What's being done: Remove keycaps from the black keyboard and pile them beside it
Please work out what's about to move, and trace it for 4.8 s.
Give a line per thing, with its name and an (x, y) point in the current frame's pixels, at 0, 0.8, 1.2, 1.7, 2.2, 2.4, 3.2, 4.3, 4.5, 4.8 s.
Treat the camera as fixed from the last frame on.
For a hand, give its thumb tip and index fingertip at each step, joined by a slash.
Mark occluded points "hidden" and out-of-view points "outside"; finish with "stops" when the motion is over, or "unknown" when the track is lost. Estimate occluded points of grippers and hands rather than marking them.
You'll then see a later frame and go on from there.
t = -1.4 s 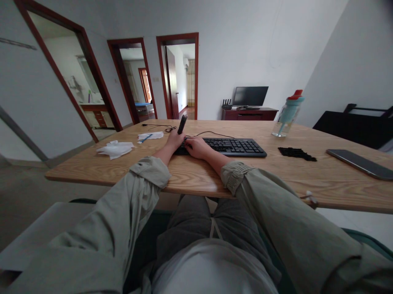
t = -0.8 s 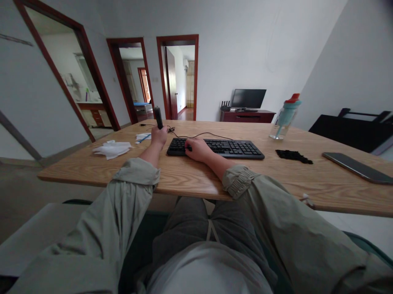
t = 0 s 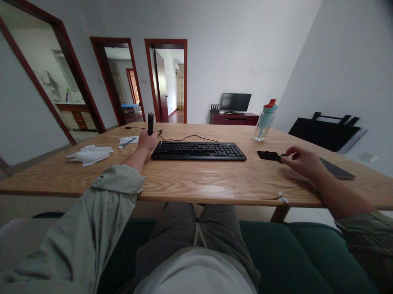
black keycap puller tool: (150, 124) (142, 122) (143, 122) (145, 122) (145, 122) (148, 122) (170, 126) (172, 139) (174, 138) (172, 135)
black keycap: (283, 156) (275, 165) (270, 167) (276, 161) (277, 160) (277, 161) (288, 162) hidden hidden hidden
left hand: (157, 133)/(156, 135) (153, 130)/(151, 133) (154, 131)/(151, 133) (155, 130)/(151, 134) (154, 131)/(151, 134) (156, 132)/(153, 133) (169, 133)/(168, 133) (170, 144)/(168, 143) (172, 142)/(169, 141) (176, 138)/(172, 136)
right hand: (281, 158)/(285, 157) (274, 168)/(279, 168) (272, 167)/(273, 166) (279, 163)/(278, 162) (279, 162)/(279, 162) (280, 161)/(280, 162) (289, 159)/(290, 160) (206, 142)/(211, 145) (202, 141)/(208, 144) (169, 127)/(171, 129)

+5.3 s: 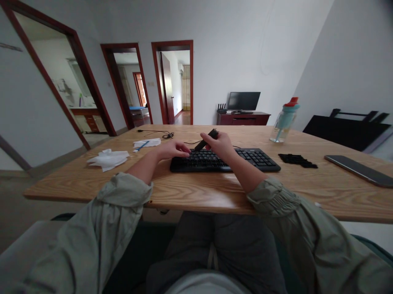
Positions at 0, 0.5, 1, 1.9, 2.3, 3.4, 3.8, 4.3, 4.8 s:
black keycap puller tool: (206, 140) (201, 146) (203, 145) (202, 145) (200, 146) (202, 146) (198, 146) stops
left hand: (190, 157)/(190, 154) (185, 159)/(185, 158) (185, 157)/(182, 156) (184, 159)/(184, 158) (185, 159)/(183, 158) (186, 162)/(184, 160) (193, 157)/(187, 147) (193, 152)/(195, 146) (189, 150)/(189, 147)
right hand: (201, 134)/(207, 146) (195, 140)/(202, 151) (193, 142)/(201, 153) (191, 144)/(198, 151) (190, 144)/(199, 151) (194, 145)/(197, 148) (194, 146)/(197, 145) (195, 149)/(196, 145) (190, 159)/(187, 159)

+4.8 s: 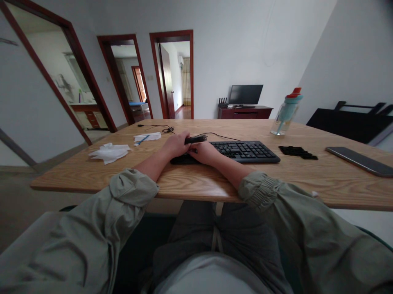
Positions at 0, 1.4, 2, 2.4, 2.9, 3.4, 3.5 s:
black keycap puller tool: (195, 140) (187, 137) (181, 135) stops

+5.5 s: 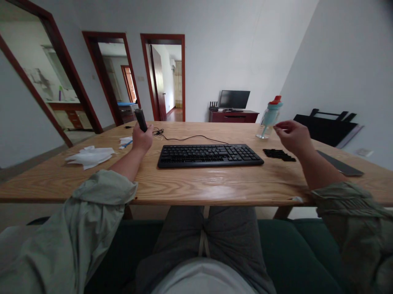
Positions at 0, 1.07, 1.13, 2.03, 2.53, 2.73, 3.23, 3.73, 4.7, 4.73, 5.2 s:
black keycap puller tool: hidden (144, 123) (143, 122) (145, 122) (151, 123) (153, 124) (200, 125) (216, 136) (249, 131) (248, 132) (240, 136)
black keycap: (274, 127) (281, 163) (282, 163) (280, 159) hidden hidden hidden hidden hidden hidden hidden
right hand: (274, 130)/(274, 129) (279, 158)/(278, 159) (282, 154)/(282, 155) (283, 159)/(281, 159) (287, 151)/(287, 150) (288, 156)/(286, 154) (221, 150)/(217, 140) (211, 132)/(210, 135) (228, 134)/(228, 139) (227, 135)/(228, 140) (224, 144)/(226, 147)

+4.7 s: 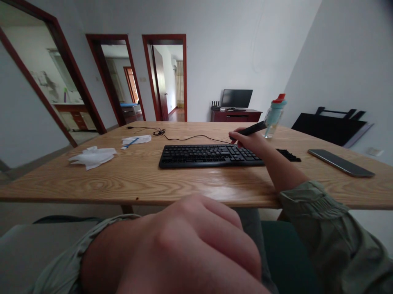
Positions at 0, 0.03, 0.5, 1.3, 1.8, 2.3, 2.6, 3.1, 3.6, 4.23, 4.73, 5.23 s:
black keycap puller tool: (251, 130) (250, 131) (242, 135) (235, 139) (232, 141) (232, 142) (230, 140) (228, 140) (236, 137) (233, 144) (234, 148) (230, 141)
right hand: (229, 133)/(230, 138) (229, 135)/(230, 139) (226, 143)/(227, 146) (219, 145)/(222, 150) (218, 144)/(220, 149) (219, 143)/(219, 147) (217, 141)/(217, 144) (216, 141)/(216, 145) (221, 139)/(222, 145) (221, 147)/(219, 148) (223, 152)/(219, 151) (221, 150)/(219, 146)

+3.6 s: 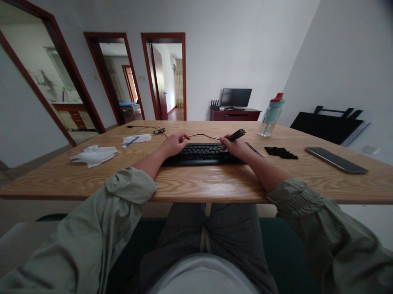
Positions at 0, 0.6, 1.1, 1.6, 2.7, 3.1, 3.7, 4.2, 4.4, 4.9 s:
black keycap puller tool: (235, 136) (232, 143) (232, 146) (229, 140) (225, 134) (230, 135) (235, 136) (231, 136) (232, 137) (230, 139)
left hand: (185, 143)/(189, 141) (185, 143)/(189, 141) (193, 144)/(198, 140) (231, 145)/(230, 141) (226, 142)/(225, 141) (229, 143)/(229, 139) (232, 144)/(229, 142) (223, 150)/(221, 144) (218, 149)/(219, 143) (214, 151)/(211, 151)
right hand: (220, 138)/(221, 144) (220, 146)/(218, 146) (222, 150)/(218, 149) (220, 148)/(218, 145) (233, 125)/(237, 119) (228, 130)/(232, 131) (242, 123)/(245, 133) (237, 127)/(239, 134) stops

